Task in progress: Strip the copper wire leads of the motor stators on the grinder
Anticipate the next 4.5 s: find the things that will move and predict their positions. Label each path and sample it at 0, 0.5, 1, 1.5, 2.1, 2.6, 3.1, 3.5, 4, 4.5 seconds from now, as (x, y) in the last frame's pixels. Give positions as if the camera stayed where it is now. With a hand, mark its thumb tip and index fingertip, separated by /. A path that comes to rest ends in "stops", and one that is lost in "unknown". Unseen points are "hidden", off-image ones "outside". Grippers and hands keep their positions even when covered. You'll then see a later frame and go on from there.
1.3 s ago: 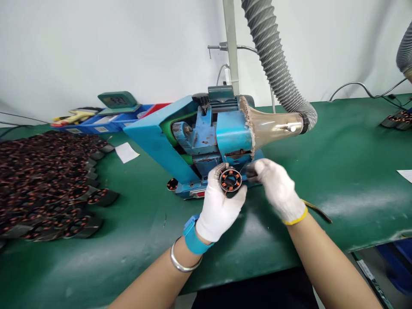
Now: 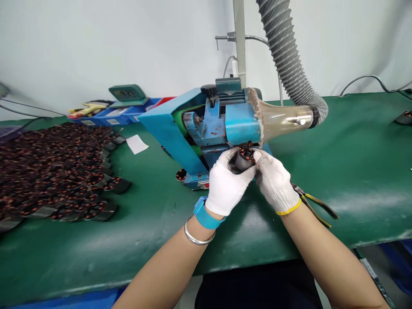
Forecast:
copper-wound motor stator: (244, 158) (207, 204) (101, 222) stops
copper-wound motor stator: (182, 175) (182, 175) (182, 175) (171, 197) (234, 179) (239, 174) (244, 157) (240, 174) (234, 174) (233, 178)
left hand: (255, 167)/(242, 150) (217, 211)/(204, 193) (181, 195)/(164, 178) (186, 198)/(167, 184) (237, 203)/(237, 166) (243, 188)/(233, 162) (253, 164)/(242, 153) (250, 183)/(240, 162) (240, 181)/(234, 158) (240, 180)/(235, 165)
right hand: (254, 153)/(245, 151) (234, 194)/(228, 183) (229, 195)/(226, 188) (216, 220)/(212, 203) (236, 190)/(235, 169) (240, 173)/(241, 165) (250, 149)/(251, 164) (242, 175)/(239, 164) (252, 179)/(246, 172) (249, 178)/(251, 183)

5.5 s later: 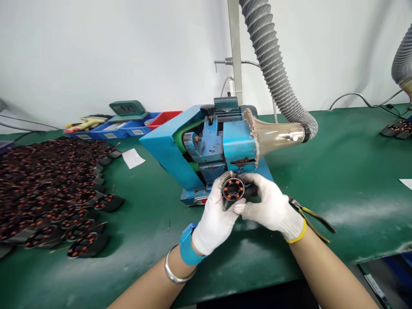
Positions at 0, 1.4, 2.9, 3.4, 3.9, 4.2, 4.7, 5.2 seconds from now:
copper-wound motor stator: (233, 190) (244, 177) (235, 170) (235, 182) (237, 171) (235, 187) (167, 215) (48, 266)
left hand: (242, 198)/(231, 174) (249, 189)/(240, 173) (254, 181)/(238, 170) (249, 191)/(234, 172) (248, 179)/(236, 167) (247, 202)/(233, 180) (143, 216)/(113, 201) (181, 179)/(168, 172)
right hand: (237, 201)/(242, 178) (240, 184)/(242, 175) (250, 170)/(244, 177) (249, 182)/(244, 178) (250, 171)/(246, 172) (247, 186)/(246, 183) (240, 198)/(238, 194) (229, 207)/(229, 202)

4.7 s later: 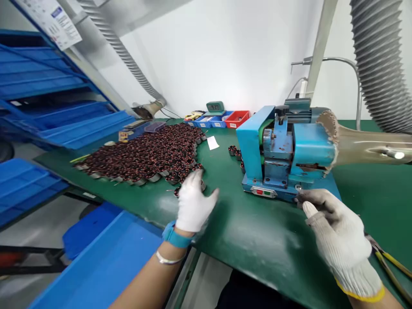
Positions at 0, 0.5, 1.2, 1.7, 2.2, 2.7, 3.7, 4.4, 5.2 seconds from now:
copper-wound motor stator: (229, 193) (171, 195) stops
copper-wound motor stator: hidden (236, 163) (285, 189) (289, 181) (291, 190) (283, 183) (293, 177) (290, 197) (295, 179)
left hand: (217, 187)/(205, 170) (242, 167)/(234, 160) (306, 202)/(297, 185) (306, 193)/(299, 172) (303, 201)/(295, 179) (302, 200)/(288, 171) (316, 189)/(305, 174) (313, 209)/(300, 185) (321, 193)/(309, 176)
right hand: (304, 202)/(300, 199) (287, 207)/(286, 202) (296, 192)/(294, 183) (301, 186)/(302, 173) (298, 199)/(302, 178) (294, 201)/(297, 180) (313, 183)/(308, 171) (313, 193)/(309, 189) (322, 177)/(311, 180)

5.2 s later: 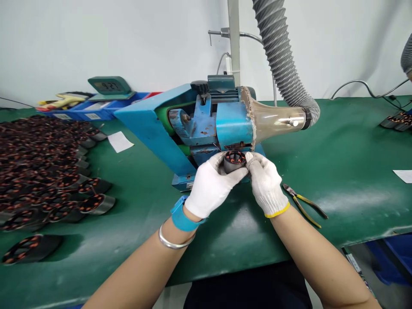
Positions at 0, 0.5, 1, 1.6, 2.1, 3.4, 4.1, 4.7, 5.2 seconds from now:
copper-wound motor stator: (234, 161) (233, 156) (235, 169) (169, 191) (88, 218) stops
copper-wound motor stator: hidden hidden hidden hidden hidden (235, 161) (237, 159) (223, 176) (224, 177)
left hand: (248, 170)/(239, 156) (248, 162)/(241, 155) (247, 176)/(236, 159) (133, 214)/(77, 206) unknown
right hand: (247, 154)/(241, 159) (249, 149)/(244, 159) (246, 160)/(240, 163) (229, 179)/(227, 178) (226, 185)/(228, 181) (233, 166)/(235, 154) (237, 159)/(236, 154) (235, 191)/(229, 161) (238, 189)/(237, 153)

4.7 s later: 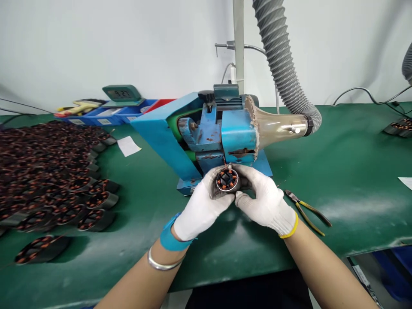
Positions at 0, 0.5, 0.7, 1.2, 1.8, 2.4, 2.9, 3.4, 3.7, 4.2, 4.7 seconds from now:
copper-wound motor stator: (227, 180) (227, 181) (227, 181) (228, 183) (231, 184) (224, 184) (222, 185) (234, 172) (240, 166) (242, 162) (243, 163)
left hand: (235, 193)/(229, 168) (238, 190)/(224, 172) (237, 189)/(224, 171) (236, 187)/(227, 169) (233, 191)/(227, 173) (232, 188)/(218, 173) (235, 188)/(214, 175) (244, 185)/(229, 162) (249, 176)/(238, 158) (246, 171)/(242, 157) (248, 172)/(243, 158)
right hand: (238, 195)/(232, 166) (241, 193)/(240, 158) (259, 176)/(260, 145) (248, 185)/(254, 147) (249, 183)/(241, 176) (239, 185)/(237, 180) (265, 168)/(262, 169) (236, 181)/(237, 163) (239, 170)/(238, 158) (238, 164)/(237, 158) (238, 165)/(239, 158)

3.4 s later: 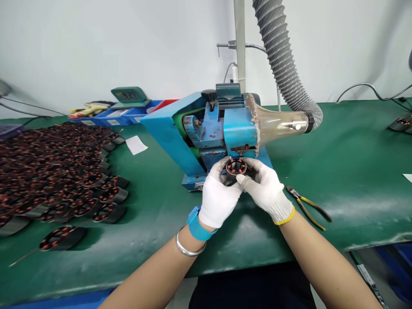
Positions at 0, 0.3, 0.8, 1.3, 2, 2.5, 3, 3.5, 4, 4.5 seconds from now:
copper-wound motor stator: (236, 168) (243, 162) (245, 158) (245, 159) (236, 173) (233, 177) (233, 176) (237, 172) (238, 161) (242, 160)
left hand: (246, 180)/(232, 158) (250, 172)/(240, 154) (248, 167)/(243, 154) (249, 167)/(245, 154) (246, 179)/(232, 161) (244, 179)/(227, 166) (244, 179)/(228, 164) (247, 179)/(233, 159) (250, 170)/(237, 154) (257, 169)/(242, 152)
right hand: (238, 176)/(239, 159) (240, 165)/(240, 155) (240, 159)/(239, 155) (240, 160)/(241, 154) (247, 185)/(242, 163) (273, 155)/(268, 156) (262, 158)/(261, 159) (239, 182)/(245, 159) (230, 172)/(240, 151) (236, 171)/(245, 151)

